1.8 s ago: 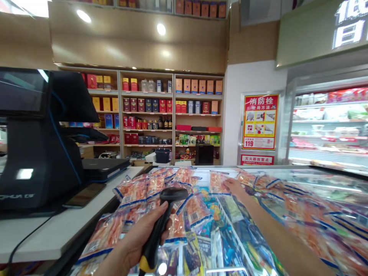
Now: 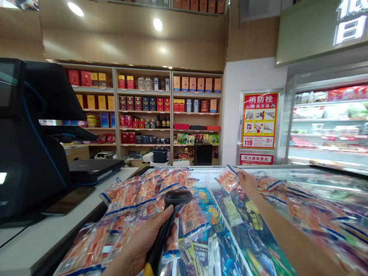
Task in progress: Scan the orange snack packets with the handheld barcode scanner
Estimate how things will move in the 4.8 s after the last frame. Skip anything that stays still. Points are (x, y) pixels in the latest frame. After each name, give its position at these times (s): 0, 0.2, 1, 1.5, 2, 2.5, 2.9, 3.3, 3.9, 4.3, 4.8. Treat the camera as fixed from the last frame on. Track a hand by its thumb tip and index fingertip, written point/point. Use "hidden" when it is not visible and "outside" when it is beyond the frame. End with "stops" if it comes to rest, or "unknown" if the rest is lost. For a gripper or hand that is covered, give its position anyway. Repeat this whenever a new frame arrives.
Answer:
black and yellow handheld barcode scanner: (166, 226) (161, 236) (156, 247) (123, 231) (103, 237) (168, 234) (169, 239) (169, 249) (167, 242) (172, 236) (173, 232)
orange snack packet with blue edges: (228, 181) (222, 177) (202, 182) (203, 168) (173, 181) stops
orange snack packet with blue edges: hidden hidden hidden hidden hidden (311, 245) (245, 218) (237, 213) (217, 187) (221, 185) (220, 185)
left hand: (173, 206)/(177, 219) (168, 213)/(175, 224) (163, 218)/(175, 230) (134, 205)/(138, 219) (113, 212)/(121, 221) (178, 216)/(181, 225) (179, 217)/(183, 227) (178, 220)/(185, 233) (176, 215)/(182, 229) (179, 214)/(184, 229) (180, 209)/(186, 222)
right hand: (239, 175)/(237, 173) (234, 168)/(232, 168) (215, 173)/(212, 176) (218, 164)/(216, 164) (185, 168)/(184, 168) (304, 237)/(303, 225) (243, 213)/(246, 202) (243, 203)/(244, 209) (225, 181)/(225, 182) (229, 179)/(228, 180) (228, 178)/(227, 179)

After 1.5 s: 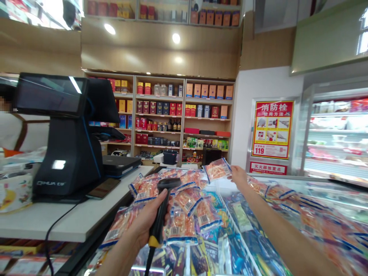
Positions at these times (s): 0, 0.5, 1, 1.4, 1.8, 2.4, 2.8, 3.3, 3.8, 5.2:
black and yellow handheld barcode scanner: (162, 209) (147, 212) (193, 217) (195, 220) (196, 227) (194, 221) (197, 218) (198, 216) (186, 213) (205, 226)
orange snack packet with blue edges: (218, 169) (191, 179) (191, 179) (191, 179) (191, 179) (191, 179) (191, 179) (191, 179) (191, 179) hidden
orange snack packet with blue edges: hidden hidden (322, 250) (256, 219) (248, 215) (229, 188) (233, 187) (232, 187) (214, 193) hidden
left hand: (168, 191)/(171, 202) (153, 195)/(157, 203) (201, 204)/(203, 212) (202, 204)/(204, 213) (202, 206)/(207, 218) (200, 202)/(204, 215) (203, 202)/(206, 214) (203, 199)/(207, 209) (193, 196)/(196, 205) (211, 208)/(216, 218)
right hand: (232, 167)/(229, 167) (200, 168)/(199, 169) (316, 242)/(316, 232) (254, 214)/(258, 205) (255, 206)/(255, 212) (238, 183)/(237, 184) (241, 182)/(240, 183) (240, 181)/(239, 182) (221, 192)/(219, 190) (250, 191)/(252, 184)

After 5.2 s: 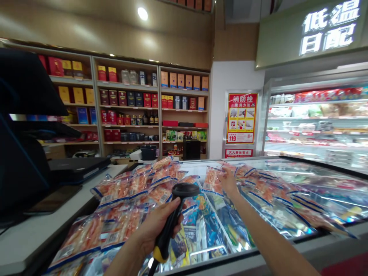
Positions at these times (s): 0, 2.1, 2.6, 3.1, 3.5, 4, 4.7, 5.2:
black and yellow handheld barcode scanner: (173, 218) (198, 208) (183, 206) (172, 206) (195, 204) (207, 198) (191, 209) (183, 207)
orange snack packet with blue edges: hidden hidden hidden hidden (250, 178) (249, 183) (227, 177) (214, 175)
left hand: (179, 198)/(185, 207) (203, 191)/(208, 201) (190, 191)/(192, 199) (179, 191)/(182, 198) (201, 187)/(203, 195) (212, 184)/(214, 192) (196, 189)/(201, 199) (188, 187)/(192, 197)

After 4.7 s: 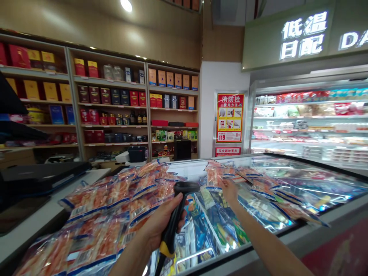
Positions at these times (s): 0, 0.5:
black and yellow handheld barcode scanner: (175, 216) (166, 215)
orange snack packet with blue edges: (215, 177) (203, 175)
left hand: (181, 194)/(186, 204) (172, 192)/(177, 203)
right hand: (221, 181)/(221, 183) (208, 179)/(208, 181)

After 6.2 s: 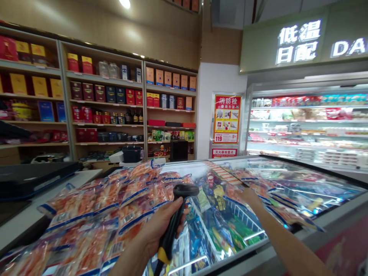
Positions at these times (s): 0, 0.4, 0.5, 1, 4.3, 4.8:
black and yellow handheld barcode scanner: (174, 220) (175, 220) (174, 219) (170, 219) (188, 229) (192, 225)
orange snack packet with blue edges: (237, 192) (219, 192) (215, 187) (219, 199) hidden hidden
orange snack packet with blue edges: hidden hidden hidden hidden (269, 196) (249, 200)
left hand: (182, 199)/(185, 210) (183, 197)/(187, 207) (182, 198)/(186, 207) (177, 197)/(182, 208) (197, 207)/(201, 216) (199, 203)/(203, 214)
right hand: (234, 188)/(241, 194) (219, 189)/(222, 190) (218, 186)/(222, 185) (222, 192)/(219, 187) (259, 192)/(263, 183) (247, 207)/(249, 197)

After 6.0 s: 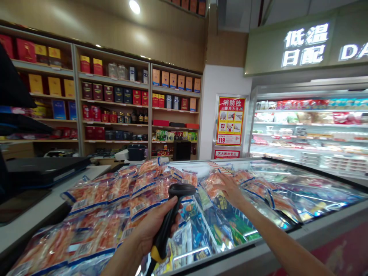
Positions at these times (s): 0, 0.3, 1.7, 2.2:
black and yellow handheld barcode scanner: (169, 219) (160, 217) (184, 211) (171, 216)
orange snack packet with blue edges: (214, 185) (191, 202) hidden hidden
left hand: (176, 197)/(180, 208) (169, 195)/(173, 204) (190, 193)/(193, 206) (177, 197)/(181, 208)
right hand: (224, 188)/(214, 186) (204, 198)/(193, 197) (236, 199)/(232, 191) (230, 192)/(231, 196)

